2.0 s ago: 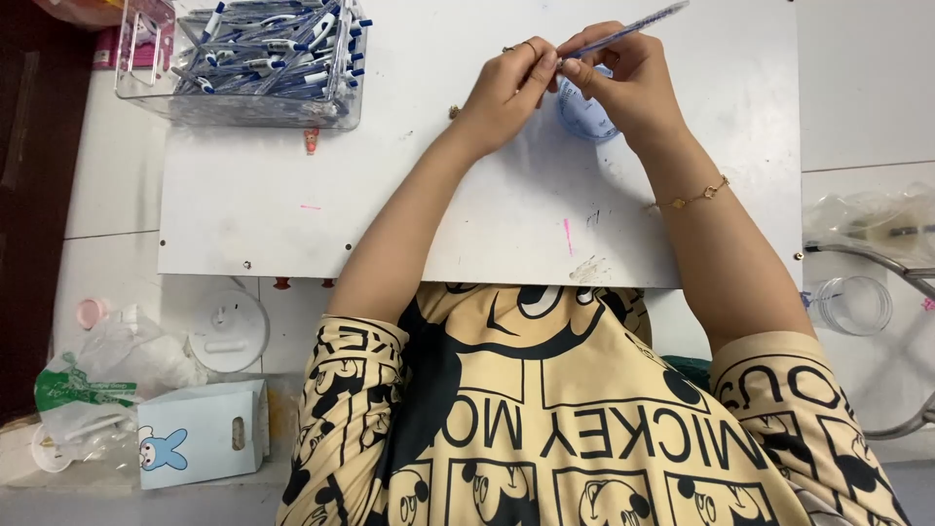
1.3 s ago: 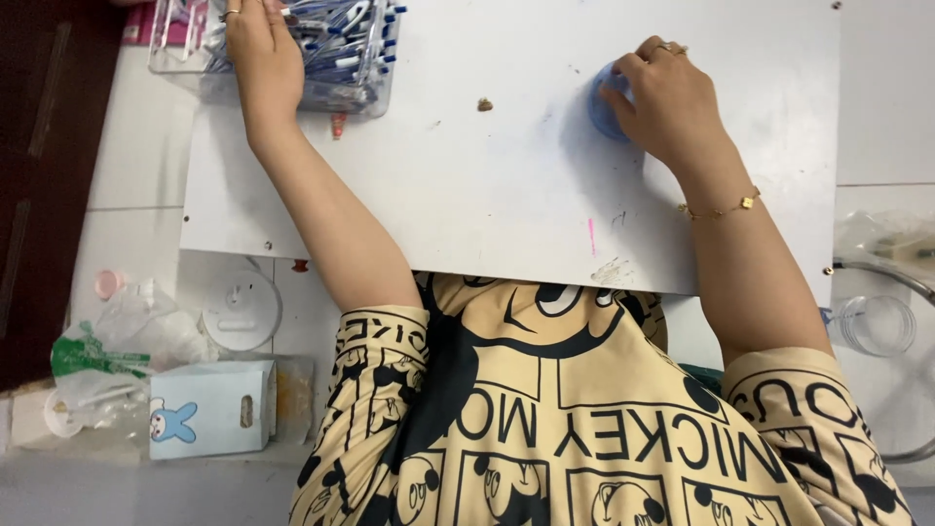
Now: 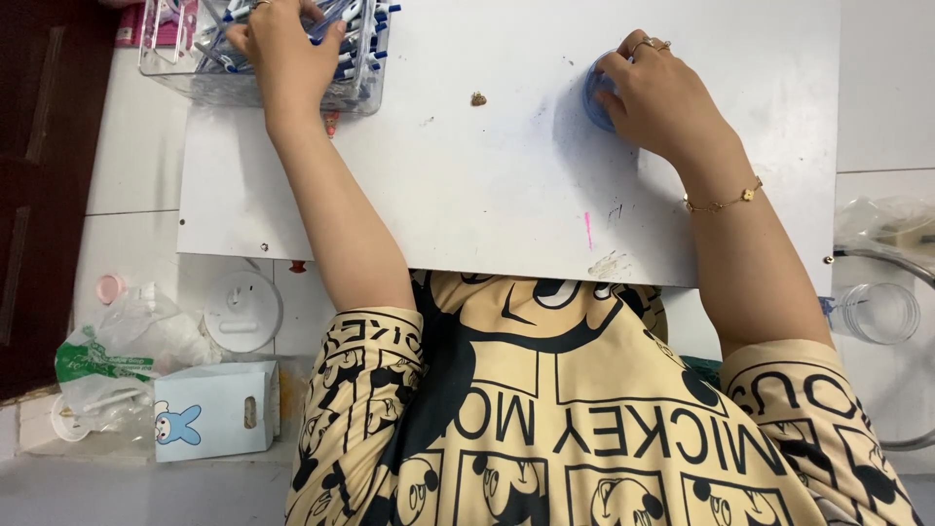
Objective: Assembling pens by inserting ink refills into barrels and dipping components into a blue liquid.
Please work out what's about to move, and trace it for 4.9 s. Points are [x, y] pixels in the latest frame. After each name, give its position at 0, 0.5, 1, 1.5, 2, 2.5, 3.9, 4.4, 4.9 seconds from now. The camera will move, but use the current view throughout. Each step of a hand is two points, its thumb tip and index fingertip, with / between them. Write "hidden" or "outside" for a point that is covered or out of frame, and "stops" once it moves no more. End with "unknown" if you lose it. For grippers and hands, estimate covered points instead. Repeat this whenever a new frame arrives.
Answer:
clear pen barrel with white clip: hidden hidden outside [550, 29] [531, 12] outside [505, 1] [506, 44] [491, 48]
thin blue ink refill: hidden hidden hidden hidden hidden [567, 16] [571, 52] [572, 56] [565, 81]
dark blue pen plunger: hidden hidden hidden hidden hidden [609, 29] [607, 75] hidden hidden
left hand: [341, 22]/[319, 22] [338, 26]/[318, 5] outside [574, 36]/[584, 35] [537, 8]/[551, 15] outside outside [512, 30]/[492, 56] [482, 66]/[469, 61]
right hand: [608, 93]/[610, 72] [602, 97]/[606, 72] [599, 87]/[608, 76] [617, 39]/[619, 62] [606, 46]/[621, 72] [621, 25]/[621, 47] [589, 67]/[591, 85] [638, 70]/[591, 53] [591, 76]/[609, 108]

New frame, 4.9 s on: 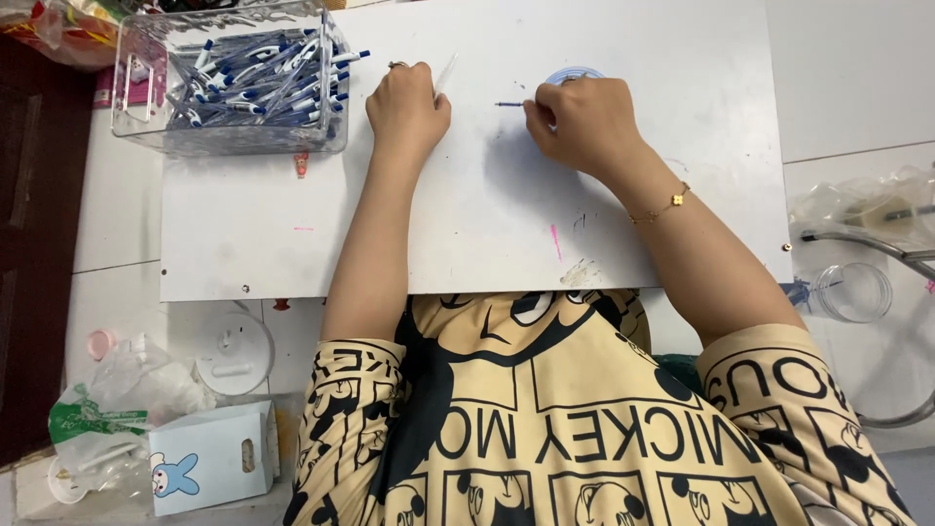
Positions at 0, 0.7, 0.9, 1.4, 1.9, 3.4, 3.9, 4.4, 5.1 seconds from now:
clear pen barrel with white clip: [441, 80] [419, 110] stops
thin blue ink refill: [514, 104] [525, 110] [513, 112] [520, 87] [481, 97] stops
left hand: [437, 97]/[424, 94] [496, 125]/[493, 108] [498, 123]/[488, 116] [473, 108]/[463, 108] [444, 77]/[421, 82] [469, 95]/[458, 93] [461, 101]/[453, 98] [476, 123]/[459, 93] [269, 70]/[260, 73]
right hand: [536, 98]/[558, 126] [519, 110]/[572, 125] [546, 95]/[568, 118] [549, 80]/[555, 81] [513, 83]/[509, 80] [534, 124]/[498, 100] [515, 140]/[492, 116] [494, 139]/[485, 113] [496, 143]/[500, 133]

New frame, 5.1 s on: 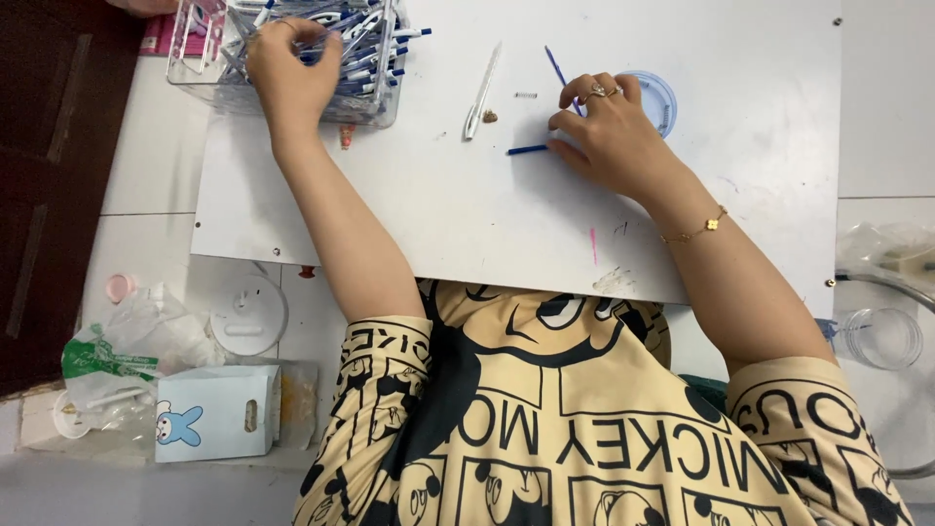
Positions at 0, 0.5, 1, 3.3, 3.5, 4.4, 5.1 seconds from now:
clear pen barrel with white clip: hidden hidden [583, 55] [518, 17] [520, 19] [521, 30] [518, 28]
left hand: [335, 32]/[326, 34] outside [566, 55]/[569, 51] [500, 13]/[502, 17] [499, 15]/[502, 18] [503, 33]/[506, 32] [503, 30]/[505, 25]
right hand: [552, 136]/[559, 126] [561, 115]/[568, 96] [651, 28]/[646, 80] [542, 36]/[540, 18] unknown

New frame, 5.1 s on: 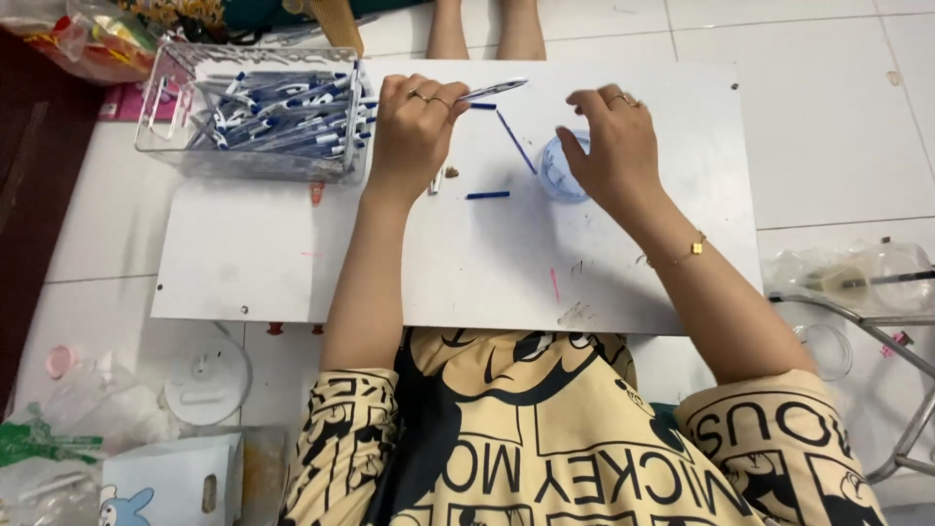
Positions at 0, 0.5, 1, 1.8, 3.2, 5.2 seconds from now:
dark blue pen plunger: [488, 194] [476, 192] [480, 182] [487, 165] stops
clear pen barrel with white clip: [476, 94] [428, 77] [425, 79] [436, 83] [505, 125] [467, 163]
dark blue pen plunger: [482, 107] [482, 107] [468, 99] [491, 162] stops
left hand: [464, 96]/[465, 92] [412, 80]/[414, 78] [411, 81]/[412, 79] [422, 84]/[424, 84] [488, 126]/[500, 119] [326, 92]/[332, 56]
right hand: [565, 134]/[572, 110] [504, 192]/[493, 181] [485, 89]/[481, 86] [498, 133]/[503, 122] [591, 139]/[563, 122] [560, 143]/[564, 139]

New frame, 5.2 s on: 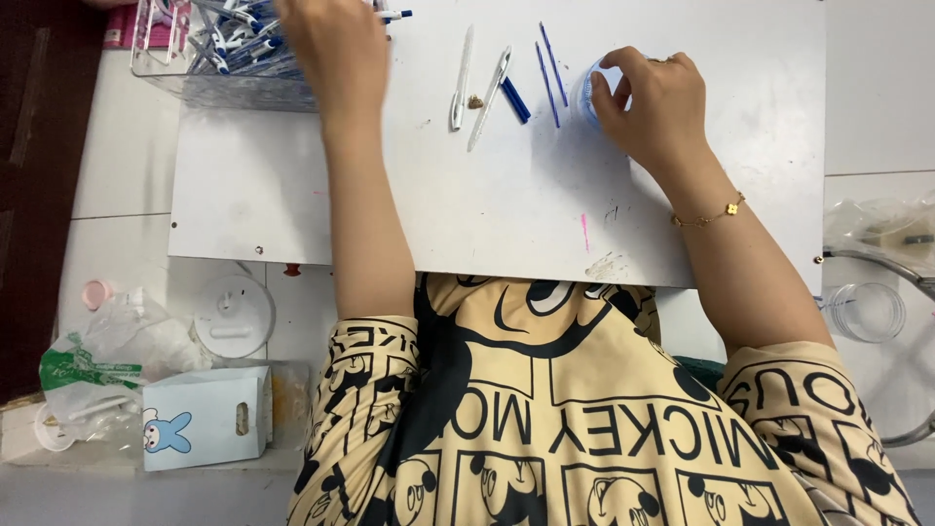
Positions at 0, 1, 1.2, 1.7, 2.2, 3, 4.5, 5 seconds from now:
clear pen barrel with white clip: hidden hidden hidden [560, 57] [513, 23] [472, 11] [592, 65] [593, 69]
thin blue ink refill: hidden hidden hidden hidden [581, 21] [558, 14] [677, 63] [680, 71]
dark blue pen plunger: hidden hidden hidden hidden [630, 20] [624, 22] [760, 51] [753, 54]
left hand: [328, 11]/outside [332, 34]/[317, 31] [304, 39]/[295, 30] [560, 56]/[548, 52] [512, 28]/[509, 20] [464, 13]/[461, 12] [587, 67]/[584, 60] [552, 48]/[575, 62]
right hand: [601, 73]/[605, 69] [595, 84]/[600, 82] [596, 83]/[601, 82] [617, 45]/[615, 90] [661, 7]/[649, 45] [663, 7]/[652, 51] [728, 57]/[733, 67] [741, 61]/[762, 69]

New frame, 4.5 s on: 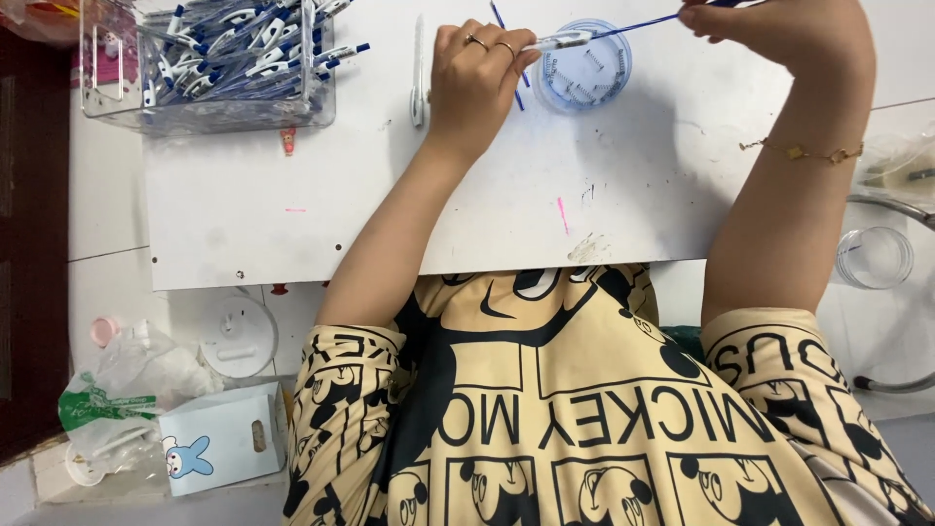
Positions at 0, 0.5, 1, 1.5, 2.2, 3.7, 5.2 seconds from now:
clear pen barrel with white clip: [541, 44] [539, 49] hidden hidden [503, 41] [422, 35] [417, 89]
thin blue ink refill: [631, 28] [637, 36] [566, 49] [499, 61] [514, 77] [500, 63] [500, 63]
dark blue pen plunger: [716, 4] [710, 8] [621, 27] [534, 89] [536, 98] [483, 82] [483, 82]
left hand: [536, 46]/[532, 40] [494, 32]/[520, 43] unknown
right hand: [685, 15]/[692, 24] [700, 16]/[722, 22] [596, 29]/[597, 28] [531, 82]/[531, 76] [530, 93]/[527, 86] [525, 36]/[525, 31] [575, 31]/[572, 40]

